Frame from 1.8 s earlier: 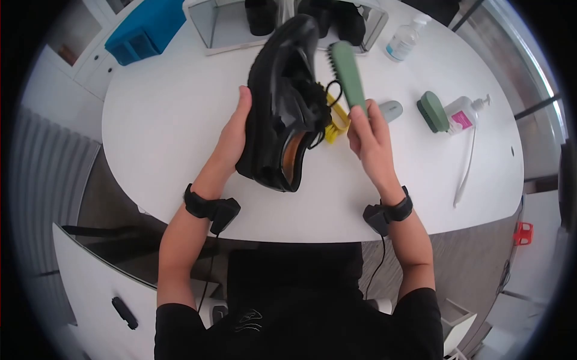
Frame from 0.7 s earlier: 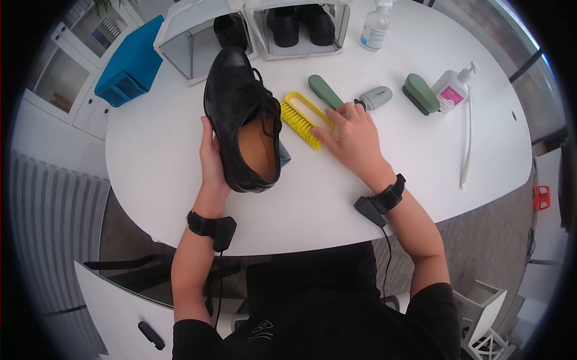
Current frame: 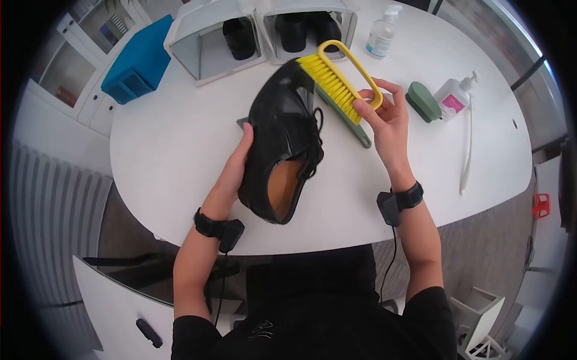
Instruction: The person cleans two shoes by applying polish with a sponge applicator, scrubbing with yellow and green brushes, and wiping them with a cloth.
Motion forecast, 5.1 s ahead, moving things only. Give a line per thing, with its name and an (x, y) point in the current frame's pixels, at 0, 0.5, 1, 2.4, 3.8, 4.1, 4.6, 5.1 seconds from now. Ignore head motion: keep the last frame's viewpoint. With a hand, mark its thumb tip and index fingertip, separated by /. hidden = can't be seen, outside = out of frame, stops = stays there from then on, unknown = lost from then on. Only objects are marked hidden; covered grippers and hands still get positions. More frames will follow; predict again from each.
black leather lace-up shoe: (281, 141) (302, 159) (295, 147) (275, 138) (258, 140) (250, 126) (254, 135) (240, 141)
yellow scrub brush with loop handle: (339, 82) (330, 94) (376, 74) (349, 87) (300, 128) (343, 96) (338, 98) (317, 113)
left hand: (242, 120)/(275, 125) (276, 139)/(295, 147) (263, 129)/(290, 136) (251, 120)/(293, 138) (234, 132)/(272, 130) (227, 137)/(263, 126) (241, 131)/(285, 128) (239, 131)/(280, 129)
right hand: (356, 102)/(368, 82) (345, 113)/(349, 81) (384, 91)/(392, 68) (353, 103)/(363, 80) (309, 155)/(319, 142) (339, 113)/(349, 113) (332, 115)/(347, 110) (318, 129)/(334, 124)

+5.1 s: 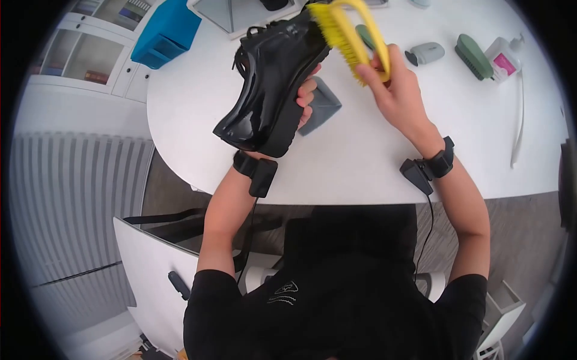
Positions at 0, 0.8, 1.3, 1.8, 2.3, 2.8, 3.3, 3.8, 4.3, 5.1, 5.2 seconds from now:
black leather lace-up shoe: (273, 81) (283, 71) (269, 76) (286, 68) (282, 75) (277, 65) (276, 64) (284, 59) (288, 68) (267, 68) (258, 70)
yellow scrub brush with loop handle: (352, 40) (290, 119) (327, 65) (286, 142) (328, 51) (354, 33) (301, 115) (313, 102) (334, 50) (317, 142) (323, 124)
left hand: (271, 70)/(318, 68) (276, 84)/(304, 75) (265, 84)/(288, 68) (275, 76)/(308, 79) (276, 75)/(321, 74) (261, 57)/(297, 47) (238, 52)/(275, 50) (236, 54)/(283, 50) (235, 58)/(282, 49) (218, 62)/(262, 52) (208, 65)/(252, 55)
right hand: (359, 66)/(377, 62) (316, 148)/(331, 128) (333, 108)/(353, 92) (314, 160)/(322, 136) (341, 85)/(361, 81) (362, 66)/(370, 59) (335, 130)/(327, 102) (338, 119)/(339, 98) (347, 82)/(357, 54) (353, 134)/(321, 124) (352, 130)/(334, 112)

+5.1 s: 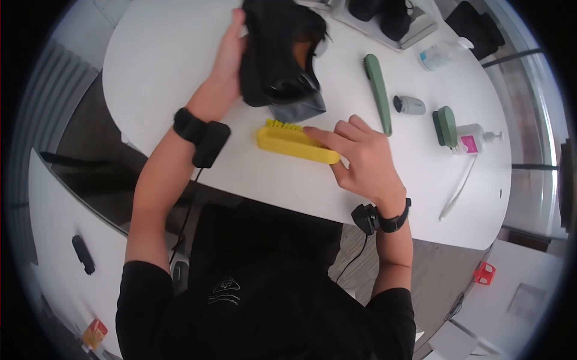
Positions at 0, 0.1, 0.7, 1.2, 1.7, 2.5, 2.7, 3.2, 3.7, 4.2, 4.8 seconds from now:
black leather lace-up shoe: (278, 45) (265, 41) (250, 28) (302, 58) (330, 93) (337, 117) (338, 118) (351, 120) (351, 131) (334, 120) (338, 119)
yellow scrub brush with loop handle: (298, 142) (312, 127) (352, 79) (362, 60) stops
gray shoe polish sponge applicator: (409, 105) (409, 105) (409, 105) (409, 105) (418, 99) (391, 106) (389, 110) (411, 95) (435, 94) (383, 111) (434, 101)
left hand: (240, 10)/(281, 27) (225, 8)/(268, 24) (208, 12)/(246, 15) (262, 27)/(305, 48) (303, 52)/(327, 76) (338, 126)/(331, 96) (339, 129)/(335, 96) (350, 144)/(346, 82) (334, 150)/(342, 103) (328, 123)/(327, 105) (336, 111)/(332, 110)
right hand: (333, 149)/(312, 127) (335, 145)/(328, 122) (369, 96)/(358, 96) (394, 106)/(391, 94) (414, 110)/(423, 99) (375, 115)/(384, 92) (373, 117)/(383, 96) (396, 100)/(403, 92) (424, 96)/(421, 103) (378, 117)/(388, 104) (423, 100)/(428, 98)

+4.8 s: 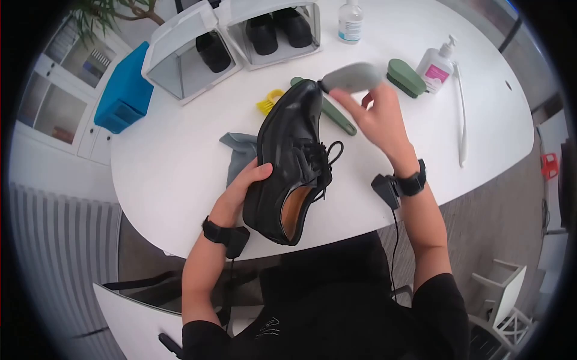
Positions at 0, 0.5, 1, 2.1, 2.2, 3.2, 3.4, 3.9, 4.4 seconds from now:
black leather lace-up shoe: (287, 162) (286, 165) (286, 162) (286, 168) (285, 167) (283, 166) (280, 160) (279, 162) (275, 162)
gray shoe polish sponge applicator: (351, 79) (316, 113) (357, 80) (321, 116) (335, 88) (351, 77) (341, 99) (352, 77) (340, 87)
left hand: (272, 164)/(285, 155) (272, 167)/(286, 154) (264, 164)/(285, 158) (269, 174)/(285, 162) (267, 170)/(288, 164) (259, 163)/(280, 160) (255, 148)/(286, 150) (248, 143)/(298, 144) (248, 146)/(293, 146)
right hand: (332, 94)/(341, 84) (308, 131)/(309, 106) (336, 98)/(342, 82) (307, 134)/(312, 113) (318, 106)/(329, 88) (332, 92)/(346, 82) (321, 121)/(327, 101) (333, 93)/(346, 91) (318, 107)/(330, 90)

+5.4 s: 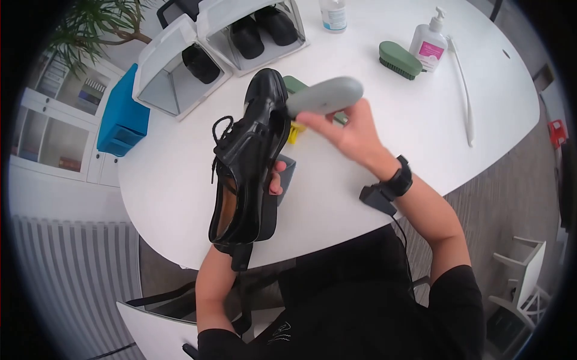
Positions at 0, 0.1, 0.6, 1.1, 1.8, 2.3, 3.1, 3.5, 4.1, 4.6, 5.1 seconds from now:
black leather lace-up shoe: (251, 157) (250, 158) (252, 157) (255, 153) (256, 152) (253, 154) (247, 156) (246, 156) (238, 157) (239, 155) (248, 153)
gray shoe polish sponge applicator: (325, 97) (313, 108) (342, 77) (310, 100) (308, 132) (309, 108) (305, 113) (312, 96) (281, 161) (285, 151) (292, 176)
left hand: (238, 166)/(274, 155) (237, 164)/(270, 150) (240, 170)/(270, 160) (228, 153)/(273, 146) (229, 153)/(272, 150) (222, 154)/(267, 139) (222, 154)/(260, 139) (236, 156)/(265, 143) (243, 159)/(255, 144) (223, 158)/(248, 142) (219, 153)/(254, 137)
right hand: (301, 118)/(306, 96) (289, 132)/(293, 109) (318, 92)/(331, 83) (297, 122)/(319, 85) (296, 157)/(308, 112) (295, 121)/(314, 106) (292, 131)/(313, 95) (296, 118)/(317, 89) (275, 181)/(283, 146) (276, 177)/(286, 144) (282, 183)/(288, 152)

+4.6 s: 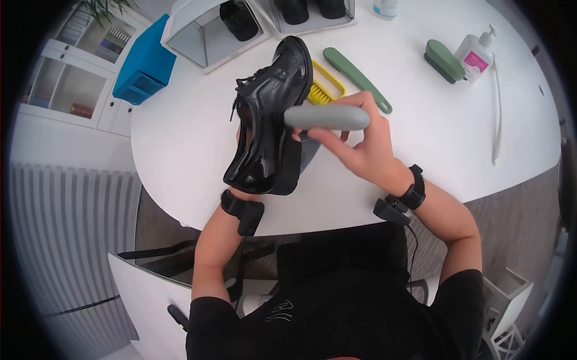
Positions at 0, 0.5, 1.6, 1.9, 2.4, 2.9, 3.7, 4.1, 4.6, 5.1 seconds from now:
black leather lace-up shoe: (270, 115) (282, 114) (262, 111) (259, 111) (247, 108) (243, 114) (243, 109) (248, 108) (265, 102) (265, 106)
gray shoe polish sponge applicator: (326, 118) (333, 145) (317, 119) (311, 133) (291, 135) (300, 122) (289, 155) (306, 129) (286, 148) (274, 69)
left hand: (254, 115)/(282, 104) (252, 108)/(289, 99) (235, 102)/(271, 86) (234, 102)/(271, 90) (221, 103)/(253, 87) (216, 109)/(249, 90) (208, 103)/(236, 85) (206, 104)/(230, 93) (222, 100)/(246, 89) (222, 102)/(245, 83)
right hand: (311, 143)/(329, 112) (319, 150)/(336, 118) (303, 137)/(320, 111) (298, 151)/(310, 125) (279, 148)/(295, 117) (288, 148)/(304, 122) (310, 159)/(280, 144) (312, 150)/(288, 126) (290, 157)/(279, 136) (257, 82)/(276, 56)

